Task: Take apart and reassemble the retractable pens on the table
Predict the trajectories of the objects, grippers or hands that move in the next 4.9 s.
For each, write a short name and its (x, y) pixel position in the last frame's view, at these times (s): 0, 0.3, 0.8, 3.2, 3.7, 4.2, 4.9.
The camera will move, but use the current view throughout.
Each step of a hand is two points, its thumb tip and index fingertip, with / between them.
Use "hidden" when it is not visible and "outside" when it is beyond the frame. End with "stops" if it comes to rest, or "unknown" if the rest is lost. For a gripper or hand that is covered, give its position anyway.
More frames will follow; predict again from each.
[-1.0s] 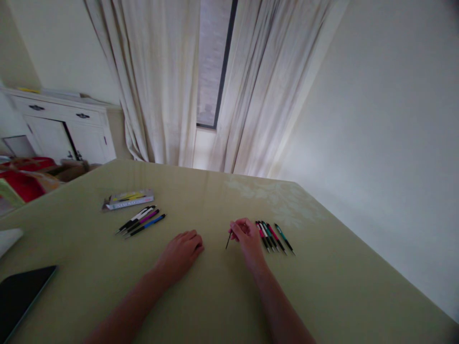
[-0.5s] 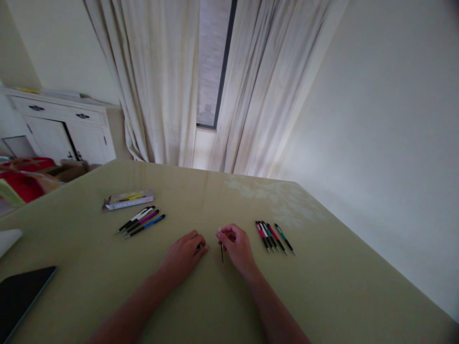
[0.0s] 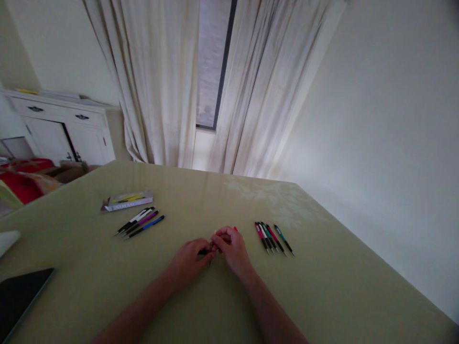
black pen grip with metal tip: (204, 252) hidden hidden (220, 242) stops
thin ink refill: (212, 247) (200, 236) (203, 241) (203, 244) (203, 244) (203, 244) (201, 251)
left hand: (213, 251)/(212, 256) (203, 241)/(198, 251) (204, 247)/(200, 254) unknown
right hand: (214, 235)/(216, 237) (220, 235)/(220, 234) (217, 238)/(216, 241) (240, 222)/(238, 228) (238, 229)/(237, 236) (219, 241)/(218, 244) (214, 238)/(213, 239)

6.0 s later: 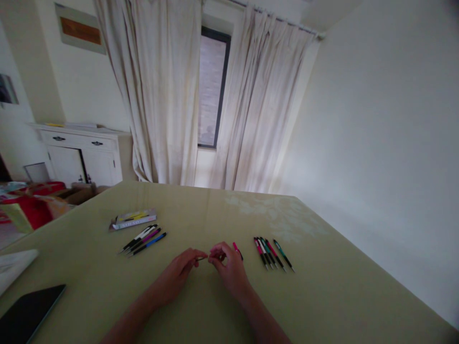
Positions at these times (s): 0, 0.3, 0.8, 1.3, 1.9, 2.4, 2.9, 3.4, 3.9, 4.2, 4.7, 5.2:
pink pen barrel: (237, 250) (237, 250) hidden hidden hidden hidden (237, 248) (230, 244) (228, 246) (226, 250) stops
black pen grip with metal tip: (220, 258) (220, 258) (220, 258) (214, 255) (208, 256) (208, 255) (210, 252) (207, 248) (207, 250) (208, 253) (208, 254) (203, 250)
thin ink refill: (201, 258) (203, 262) (214, 243) (233, 231) (226, 238) (223, 246) (217, 247) (214, 243) (215, 247) hidden hidden hidden
left hand: (196, 260)/(207, 259) (200, 261)/(206, 264) (196, 239)/(199, 232) (213, 258)/(220, 247) (217, 254)/(219, 251) (219, 253)/(219, 251) (216, 249)/(217, 247) (212, 247)/(216, 243) (210, 250)/(217, 247) (215, 253)/(219, 255) (214, 254)/(217, 252) (213, 250)/(211, 242)
right hand: (209, 257)/(210, 254) (207, 262)/(208, 256) (219, 248)/(214, 246) (228, 239)/(228, 237) (222, 243)/(224, 245) (215, 251)/(218, 249) (236, 244)/(239, 243) (226, 241)/(226, 243) (224, 247)/(223, 247) (221, 251)/(219, 252) (218, 255)/(215, 257) (219, 253)/(216, 255)

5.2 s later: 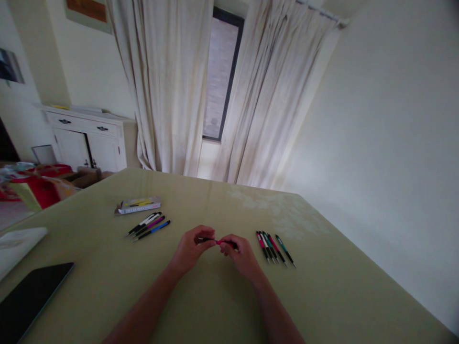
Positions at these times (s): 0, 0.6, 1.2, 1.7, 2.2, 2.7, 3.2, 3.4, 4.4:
left hand: (215, 240)/(213, 232) (211, 235)/(208, 236) (210, 234)/(207, 236) (211, 236)/(206, 229) (208, 229)/(206, 231) (211, 234)/(207, 231) (209, 232)/(209, 232) stops

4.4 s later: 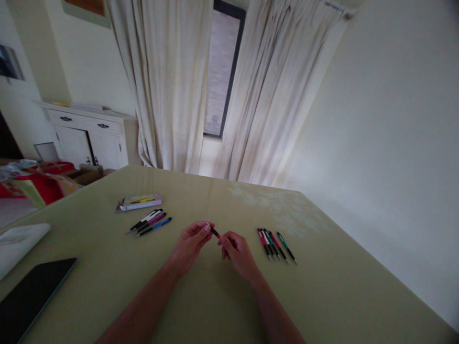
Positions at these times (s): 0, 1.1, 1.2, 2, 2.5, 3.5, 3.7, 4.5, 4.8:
pink pen barrel: (224, 243) (230, 229) (233, 228) (239, 228) (238, 228) (245, 233) (254, 236) stops
black pen grip with metal tip: (215, 232) (216, 227) (218, 228) (223, 231) (223, 233) (255, 248) (261, 251) stops
blue pen barrel: (161, 223) (161, 223) (161, 223) (161, 223) (161, 223) (208, 229) (222, 236) (230, 231) (228, 232)
black pen grip with metal tip: (145, 231) (145, 231) (145, 231) (145, 231) (145, 231) (197, 234) (209, 242) (212, 237) (214, 239)
left hand: (209, 228)/(209, 227) (212, 227)/(212, 226) (215, 230)/(214, 228) (219, 232)/(217, 237) (220, 237)/(218, 236) (206, 230)/(208, 230) (218, 239)/(219, 238) (217, 237)/(215, 241) (215, 237)/(214, 245)
right hand: (220, 236)/(218, 246) (236, 225)/(232, 228) (238, 224)/(234, 224) (242, 223)/(237, 225) (240, 223)/(234, 227) (241, 229)/(240, 232) (224, 233)/(223, 240) (231, 227)/(226, 234) (229, 228)/(224, 236)

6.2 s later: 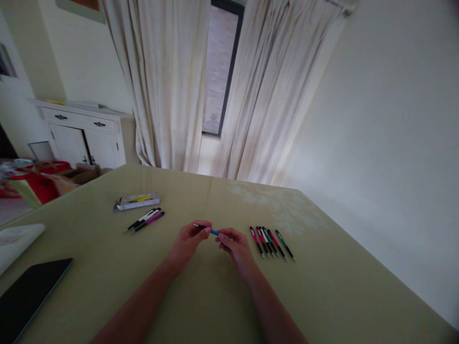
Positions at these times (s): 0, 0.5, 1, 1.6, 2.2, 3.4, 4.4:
blue pen barrel: (220, 235) (223, 233) (222, 236) (222, 237) (231, 233) hidden (228, 234)
black pen grip with metal tip: (203, 227) (202, 231) (206, 237) (204, 237) (196, 231) (206, 238) (196, 231)
thin ink refill: hidden hidden hidden hidden (206, 231) (216, 237) (227, 226)
left hand: (211, 228)/(210, 224) (213, 232)/(210, 230) (208, 233)/(208, 243) (206, 230)/(209, 240) (203, 232)/(205, 233) (211, 237)/(218, 236) (205, 228)/(207, 228)
right hand: (219, 235)/(218, 234) (220, 233)/(219, 231) (220, 237)/(218, 235) (222, 239)/(221, 236) (230, 235)/(229, 231) (222, 234)/(221, 238) (238, 225)/(238, 222)

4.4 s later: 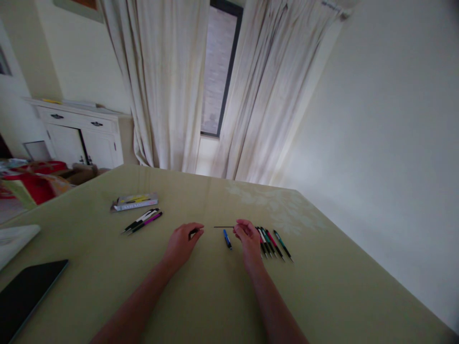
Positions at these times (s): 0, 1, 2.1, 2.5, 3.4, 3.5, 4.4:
black pen grip with metal tip: (194, 231) (195, 235) (198, 236) (201, 229) (219, 240) stops
thin ink refill: (225, 226) hidden hidden (198, 250) stops
left hand: (203, 229)/(205, 228) (206, 234)/(206, 236) (203, 236)/(202, 236) (207, 228)/(212, 225) (209, 243)/(209, 244) (208, 243)/(210, 244) (189, 226)/(186, 235)
right hand: (236, 225)/(236, 222) (211, 240)/(208, 236) (212, 243)/(212, 247) (213, 234)/(211, 238) (221, 246)/(222, 248) (220, 246)/(221, 249) (238, 224)/(237, 236)

